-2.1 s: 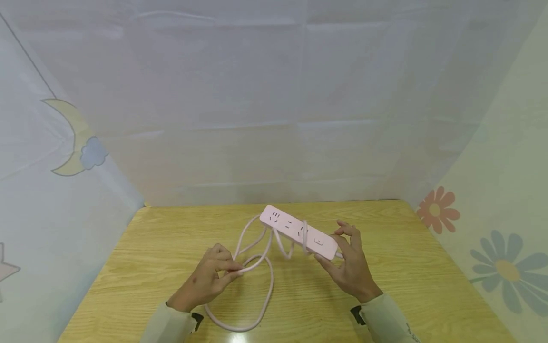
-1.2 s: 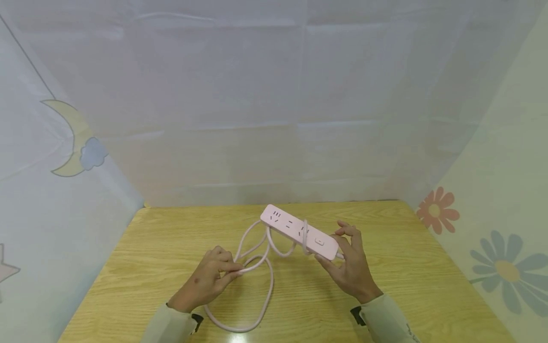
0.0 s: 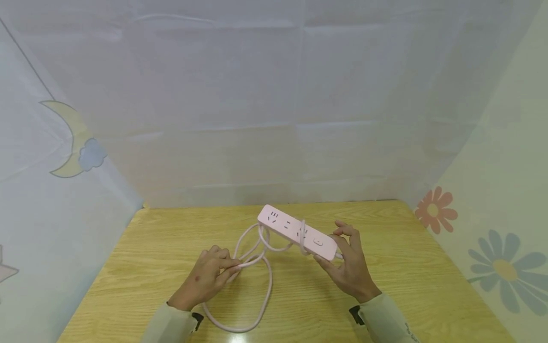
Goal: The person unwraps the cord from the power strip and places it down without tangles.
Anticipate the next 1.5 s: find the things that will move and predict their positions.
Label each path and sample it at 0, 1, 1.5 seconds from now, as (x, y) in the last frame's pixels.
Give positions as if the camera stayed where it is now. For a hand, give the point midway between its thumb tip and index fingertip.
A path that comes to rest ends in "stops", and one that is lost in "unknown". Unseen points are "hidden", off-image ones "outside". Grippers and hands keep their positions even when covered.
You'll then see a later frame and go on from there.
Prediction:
pink power strip with cord: (297, 232) (293, 238) (291, 243)
left hand: (246, 271) (246, 257) (244, 252)

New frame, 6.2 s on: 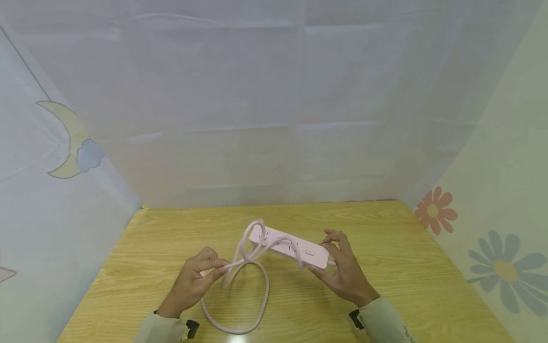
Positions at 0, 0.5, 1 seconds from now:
left hand: (233, 272) (234, 282) (235, 288)

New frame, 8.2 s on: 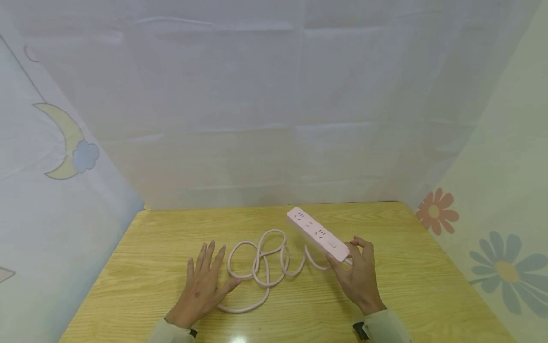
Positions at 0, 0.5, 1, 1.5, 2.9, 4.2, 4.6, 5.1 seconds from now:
pink power strip with cord: (318, 234) (323, 234) (327, 237) (328, 239) (330, 241) (329, 245) stops
right hand: (340, 255) (344, 257) (346, 257) (347, 258) (349, 255) (347, 266) stops

